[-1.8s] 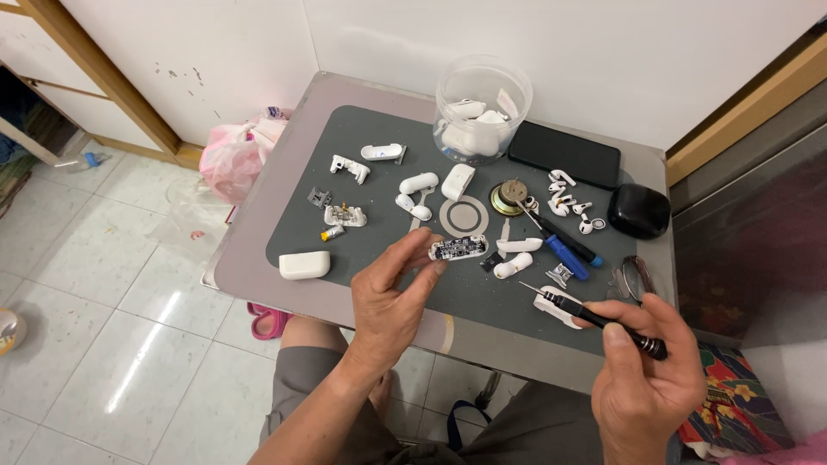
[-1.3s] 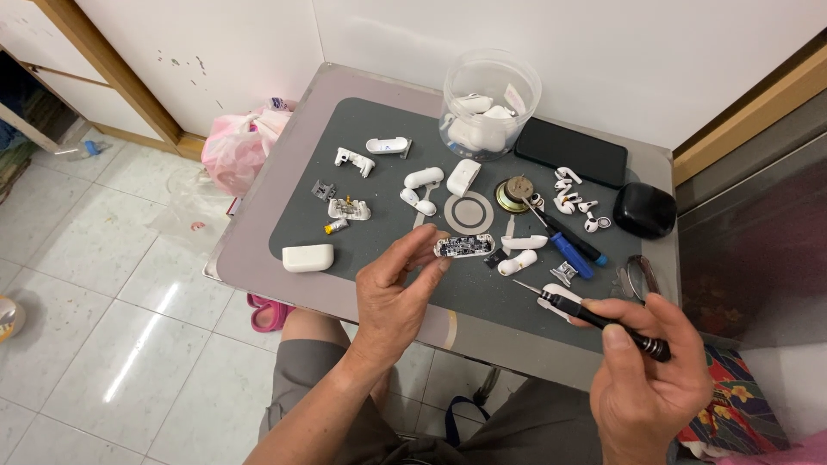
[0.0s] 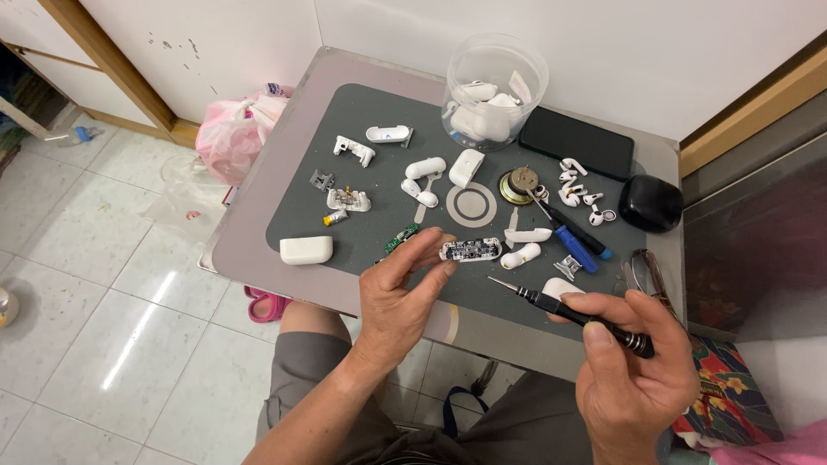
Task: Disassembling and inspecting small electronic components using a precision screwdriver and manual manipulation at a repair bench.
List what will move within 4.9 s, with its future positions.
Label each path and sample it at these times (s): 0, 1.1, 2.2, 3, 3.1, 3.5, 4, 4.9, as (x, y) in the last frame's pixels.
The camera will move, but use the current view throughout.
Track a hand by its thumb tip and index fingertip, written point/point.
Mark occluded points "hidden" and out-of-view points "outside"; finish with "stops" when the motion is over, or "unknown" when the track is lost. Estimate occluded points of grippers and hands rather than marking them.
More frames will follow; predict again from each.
black precision screwdriver: (578, 316) (581, 309) (530, 320) (525, 318) (526, 318) (525, 318) (527, 319) (533, 315)
black circuit board with white housing: (470, 249) (463, 280) (474, 287) stops
left hand: (452, 269)/(440, 229) (448, 285)/(449, 251) (457, 296)/(452, 259) (459, 296)/(457, 263) (459, 295)/(457, 263) (459, 297)/(457, 263) (461, 298)/(462, 272) (461, 293)/(460, 266)
right hand: (595, 328)/(633, 291) (601, 320)/(633, 286) (549, 331)/(568, 305) (544, 329)/(556, 305) (542, 328)/(556, 304) (541, 330)/(556, 305) (543, 330)/(559, 305) (549, 329)/(564, 302)

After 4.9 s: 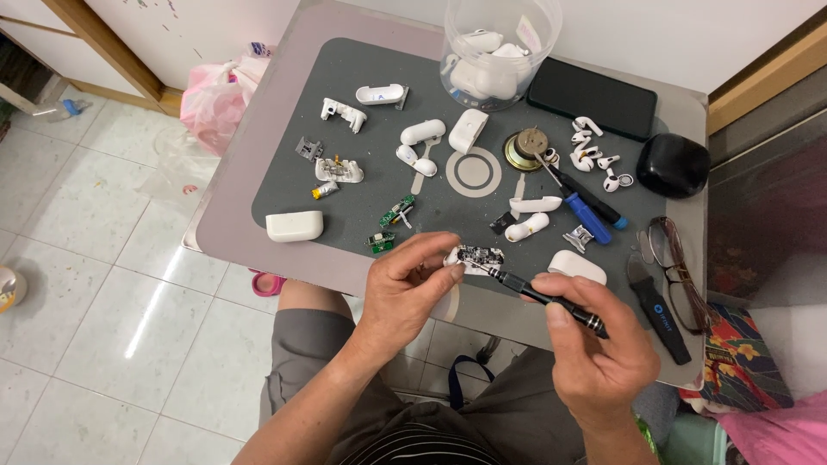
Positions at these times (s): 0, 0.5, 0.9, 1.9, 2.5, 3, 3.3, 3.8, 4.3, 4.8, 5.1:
black precision screwdriver: (539, 294) (552, 292) (546, 290) (553, 290) (550, 284) (540, 281) (529, 275) (522, 295) (525, 296) (520, 297) (520, 291)
black circuit board with white housing: (476, 258) (458, 252) stops
left hand: (461, 270)/(460, 241) (442, 259)/(444, 233) (465, 263)/(473, 254) (413, 235)/(419, 238) (422, 230)/(416, 210) (405, 217)/(414, 205) (411, 226)/(420, 204) (424, 245)/(435, 213) (434, 248)/(441, 213) stops
right hand: (556, 309)/(574, 280) (569, 301)/(592, 270) (564, 303)/(584, 268) (568, 299)/(587, 265) (563, 290)/(581, 256) (557, 286)/(575, 251) (548, 281)/(566, 245) (542, 303)/(564, 267) (545, 307)/(567, 271) (539, 308)/(557, 271) (538, 294)/(557, 259)

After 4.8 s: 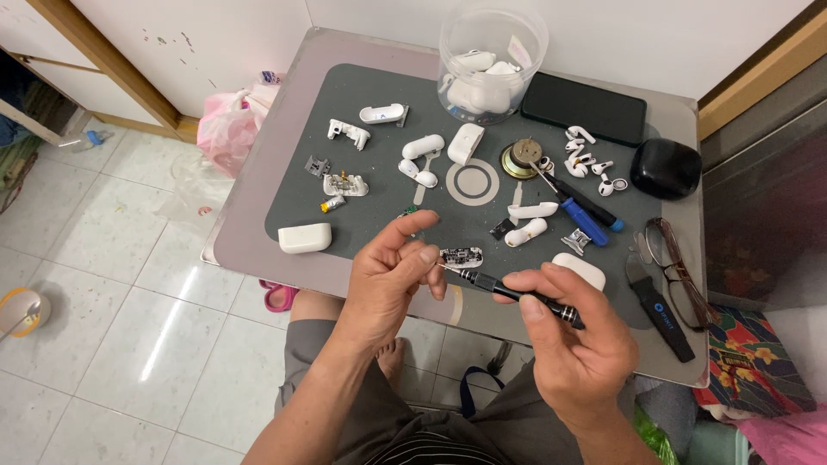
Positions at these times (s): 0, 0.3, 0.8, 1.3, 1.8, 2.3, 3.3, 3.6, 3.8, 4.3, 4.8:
black precision screwdriver: (512, 292) (512, 287) (529, 272) (530, 267) (529, 267) (505, 268) (487, 268) (484, 265) (485, 264) (487, 261) (475, 260)
left hand: (432, 251)/(437, 218) (437, 251)/(437, 217) (450, 245)/(448, 208) (450, 240)/(457, 211) (406, 238)/(418, 221) (440, 269)/(441, 228) (440, 267)/(441, 233) stops
right hand: (530, 302)/(545, 267) (529, 289)/(545, 256) (541, 273)/(558, 242) (544, 269)/(565, 234) (540, 265)/(561, 232) (496, 267)/(499, 234) (478, 268)/(473, 240) (474, 265)/(465, 234) (474, 262)/(466, 229) (476, 261)/(471, 226) (464, 257)/(453, 229)

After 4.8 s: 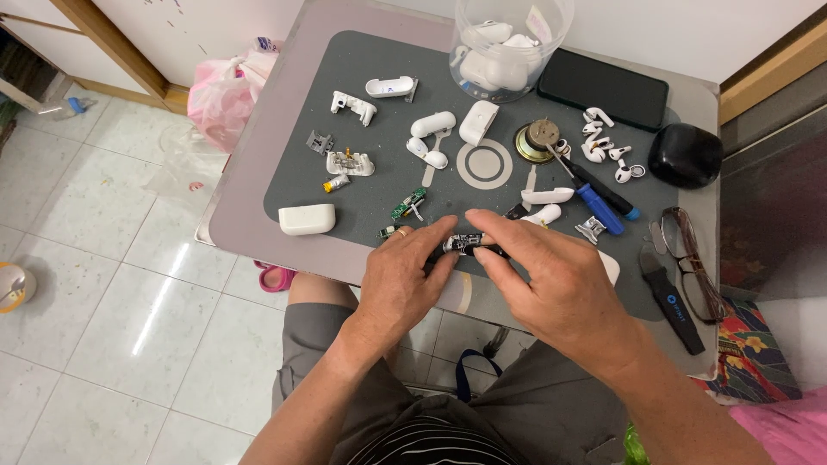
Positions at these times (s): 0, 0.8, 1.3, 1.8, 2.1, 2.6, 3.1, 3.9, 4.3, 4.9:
black precision screwdriver: (496, 249) (495, 249) (489, 249) (493, 247) (489, 247) hidden hidden (479, 241) hidden hidden
black circuit board with white housing: (465, 242) (464, 241) (461, 243) (462, 241) (461, 242) (457, 242) (457, 242) (454, 242) (451, 242) (447, 242)
left hand: (452, 254)/(452, 221) (452, 254)/(454, 222) (452, 254)/(455, 222) (452, 253)/(452, 221) (452, 253)/(453, 221) (450, 252)/(454, 221) (450, 253)/(455, 221) (449, 252)/(452, 220) (449, 250)/(456, 221) (448, 251)/(447, 243)
right hand: (483, 245)/(475, 216) (483, 249)/(473, 216) (477, 247)/(462, 215) (480, 245)/(470, 212) (478, 247)/(463, 215) (476, 245)/(456, 215) (475, 245)/(454, 219) (467, 247)/(444, 198) (469, 235)/(430, 201) (463, 240)/(432, 210)

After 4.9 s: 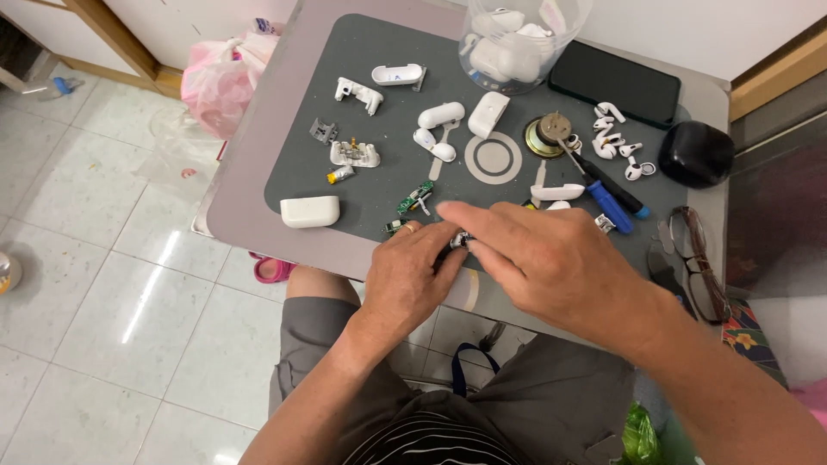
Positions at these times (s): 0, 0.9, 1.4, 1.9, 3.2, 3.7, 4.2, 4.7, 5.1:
black precision screwdriver: hidden (510, 240) (557, 233) (619, 223) (560, 273) (549, 274) (553, 273) (559, 275) (605, 305)
black circuit board with white housing: (460, 239) (462, 241) (464, 240) (481, 239) stops
left hand: (457, 247)/(457, 239) (460, 246)/(464, 221) (461, 246)/(466, 222) (467, 248)/(470, 225) (472, 247)/(478, 232) (472, 248)/(479, 234) (475, 246)/(480, 233) stops
right hand: (479, 238)/(449, 206) (471, 228)/(474, 194) (479, 233)/(459, 195) (592, 194)/(615, 150) (570, 277)/(592, 248) (565, 275)/(576, 250) (571, 272)/(584, 241) (586, 269)/(595, 246) (619, 313)/(631, 298)

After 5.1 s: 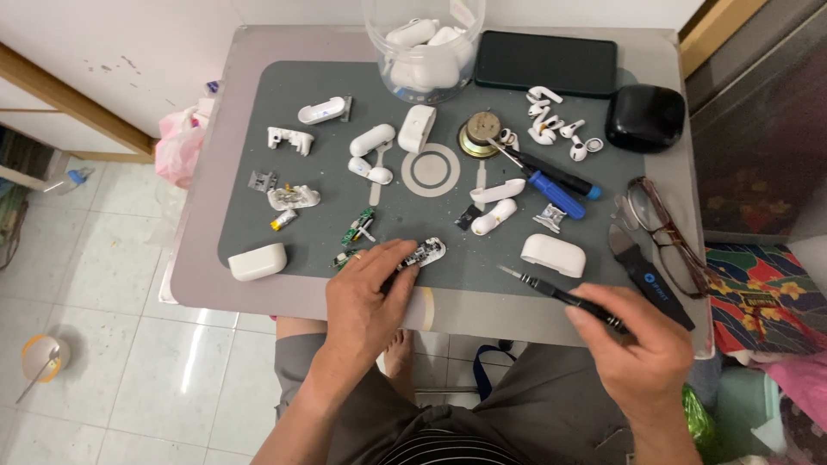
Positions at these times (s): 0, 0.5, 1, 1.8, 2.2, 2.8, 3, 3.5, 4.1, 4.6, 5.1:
black precision screwdriver: (565, 297) (558, 284) (562, 289) (617, 291) stops
black circuit board with white housing: (421, 253) (437, 252) (451, 257) (451, 257) (451, 257) (451, 257) (451, 257) hidden hidden hidden hidden
white oval case lid: (498, 191) (498, 191) (498, 189) (609, 265) (609, 276) (703, 284) (689, 280) (659, 279) (584, 285) (510, 262) (490, 269)
small silver metal hinge: (550, 218) (550, 218) (550, 218) (550, 218) (550, 218) (550, 218) (550, 218) (539, 229) (523, 245) (484, 260) (483, 286)
left hand: (414, 264)/(414, 245) (425, 263)/(431, 241) (475, 197)/(462, 214) (512, 220)/(522, 194) (500, 217)/(518, 196) (461, 214)/(468, 218) (478, 209)/(482, 200) (541, 211)/(526, 221) (509, 256)/(516, 228) (471, 269)/(478, 242) (498, 269)/(499, 241)
right hand: (573, 306)/(580, 288) (559, 290)/(559, 285) (571, 291)/(573, 283) (629, 281)/(620, 244) (631, 290)/(621, 254) (741, 303)/(719, 269) (728, 300)/(702, 264) (694, 293)/(670, 258) (612, 298)/(598, 256) (537, 260)/(521, 218) (508, 261)/(494, 224)

